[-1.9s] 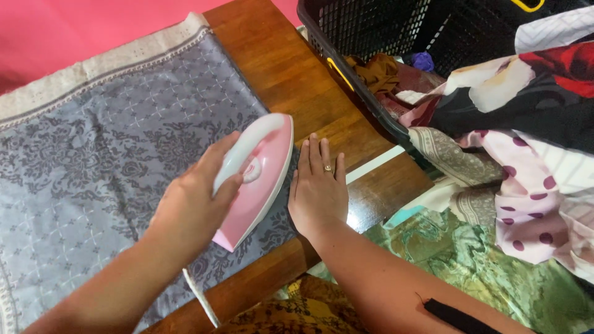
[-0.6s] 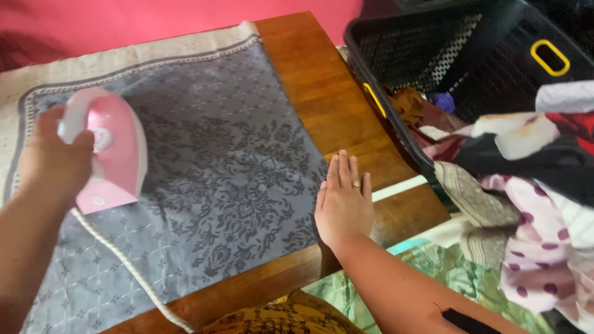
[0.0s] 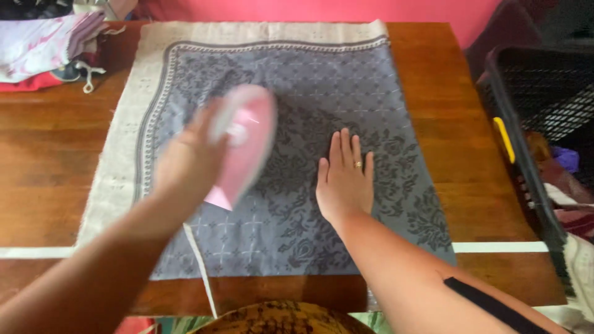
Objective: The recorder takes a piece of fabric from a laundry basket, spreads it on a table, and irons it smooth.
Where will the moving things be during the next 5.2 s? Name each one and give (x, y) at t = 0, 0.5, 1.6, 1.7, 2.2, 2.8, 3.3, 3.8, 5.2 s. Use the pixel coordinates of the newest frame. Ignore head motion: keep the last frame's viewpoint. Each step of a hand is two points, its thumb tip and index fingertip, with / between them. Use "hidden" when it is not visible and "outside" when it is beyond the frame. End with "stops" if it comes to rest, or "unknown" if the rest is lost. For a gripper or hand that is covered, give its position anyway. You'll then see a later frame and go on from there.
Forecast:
pink and white iron: (238, 144) (204, 164) (228, 119) (227, 109) (220, 86) (214, 91) (245, 102) (188, 105) (163, 95)
left hand: (226, 137)/(217, 101) (192, 157)/(175, 125) (226, 118)/(193, 80) (224, 107)/(189, 69) (209, 88)/(200, 62) (200, 92)/(198, 87) (232, 98)/(230, 62) (180, 94)/(155, 67) (158, 81)/(141, 58)
right hand: (323, 160)/(339, 132) (311, 155)/(330, 128) (287, 154)/(298, 125) (285, 155)/(297, 125) (283, 157)/(294, 125) (285, 156)/(297, 124) (290, 156)/(299, 125) (292, 156)/(300, 124) (299, 151)/(305, 120)

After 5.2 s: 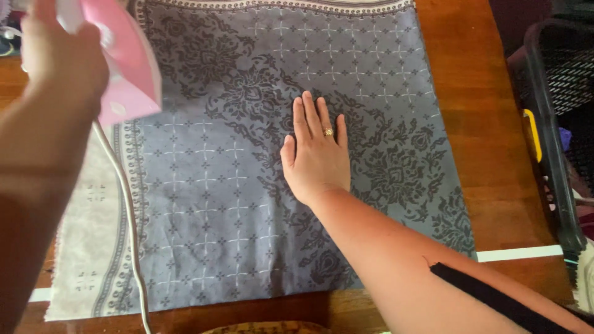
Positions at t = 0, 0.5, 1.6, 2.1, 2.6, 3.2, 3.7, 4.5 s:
pink and white iron: (111, 54) (155, 74) (240, 75) (398, 134) (264, 88) (406, 129) (390, 125) (418, 96)
left hand: (102, 34)/outside (135, 71)/(117, 16) (235, 60)/(205, 19) (382, 133)/(393, 81) (263, 78)/(235, 31) (400, 126)/(405, 80) (382, 115)/(385, 68) (417, 86)/(423, 41)
right hand: (290, 138)/(299, 99) (308, 151)/(327, 114) (404, 157)/(418, 123) (425, 170)/(443, 137) (440, 180)/(468, 149) (442, 187)/(467, 155) (443, 190)/(469, 155) (447, 190)/(475, 156)

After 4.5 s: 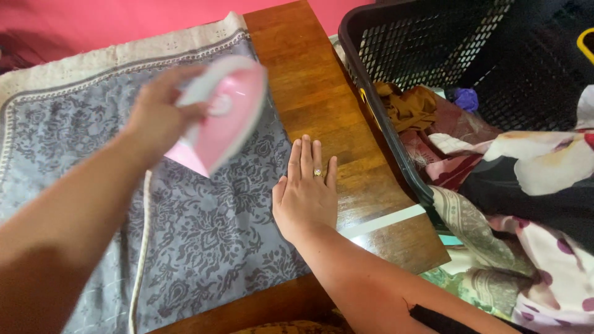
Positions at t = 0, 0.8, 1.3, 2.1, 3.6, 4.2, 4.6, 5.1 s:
pink and white iron: (219, 111) (213, 99) (201, 99) (187, 102) (180, 137) (45, 180) (76, 134) (124, 115)
left hand: (204, 106)/(198, 70) (196, 91)/(185, 57) (183, 91)/(171, 57) (163, 96)/(147, 61) (150, 137)/(143, 99) (26, 186)/(4, 155) (57, 130)/(37, 102) (103, 112)/(89, 79)
right hand: (284, 178)/(300, 140) (285, 180)/(300, 141) (258, 162)/(264, 115) (251, 161)/(258, 125) (245, 162)/(252, 125) (169, 176)/(179, 118) (146, 217)/(168, 143) (151, 215)/(170, 143)

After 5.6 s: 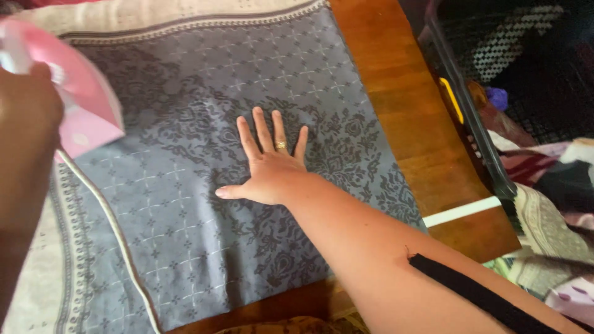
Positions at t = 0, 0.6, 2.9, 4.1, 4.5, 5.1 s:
pink and white iron: (61, 88) (38, 140) hidden (144, 78) (43, 109) (74, 148)
left hand: (99, 74)/(71, 40) (20, 138)/outside unknown
right hand: (219, 198)/(241, 117) (211, 205)/(236, 122) (165, 196)/(179, 134) (238, 165)/(258, 126) (233, 167)/(254, 128) (216, 183)/(242, 142)

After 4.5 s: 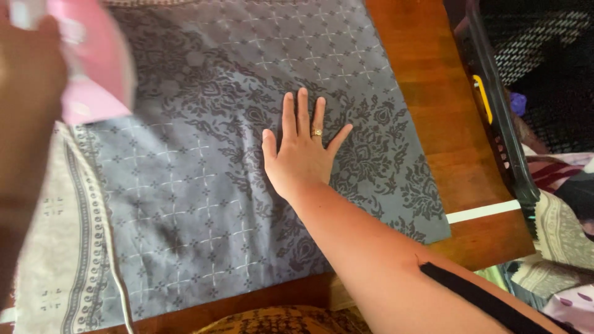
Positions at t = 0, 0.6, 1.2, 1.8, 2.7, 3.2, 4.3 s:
pink and white iron: (84, 51) (114, 91) (140, 149) (31, 196) outside (98, 203) (138, 153)
left hand: (70, 30)/(36, 7) (89, 92)/(59, 50) (108, 148)/(73, 103) (15, 195)/outside outside (70, 208)/(20, 165) (126, 150)/(93, 100)
right hand: (266, 130)/(290, 92) (248, 144)/(276, 106) (239, 169)/(247, 127) (294, 175)/(310, 137) (272, 194)/(281, 152) (274, 197)/(282, 154) (384, 175)/(406, 144)

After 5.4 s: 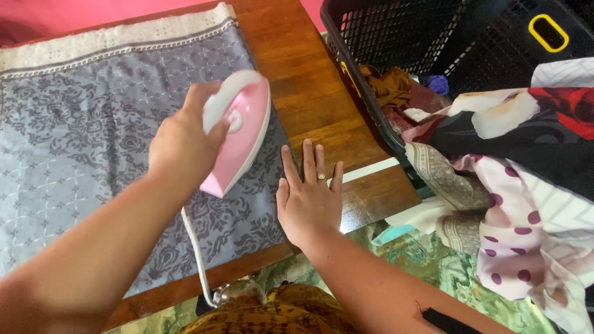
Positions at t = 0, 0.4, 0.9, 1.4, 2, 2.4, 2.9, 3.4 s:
pink and white iron: (235, 130) (227, 117) (182, 115) (219, 107) (111, 147) (232, 156) (120, 227) (150, 247)
left hand: (227, 126)/(212, 91) (220, 110)/(202, 79) (175, 108)/(150, 80) (215, 102)/(195, 72) (102, 141)/(63, 116) (217, 153)/(207, 117) (87, 231)/(112, 195) (122, 256)/(152, 220)
right hand: (283, 181)/(286, 144) (282, 182)/(285, 145) (282, 182)/(288, 145) (279, 180)/(281, 145) (278, 180)/(282, 145) (314, 141)/(316, 119) (226, 94)/(212, 129) (183, 124)/(212, 154)

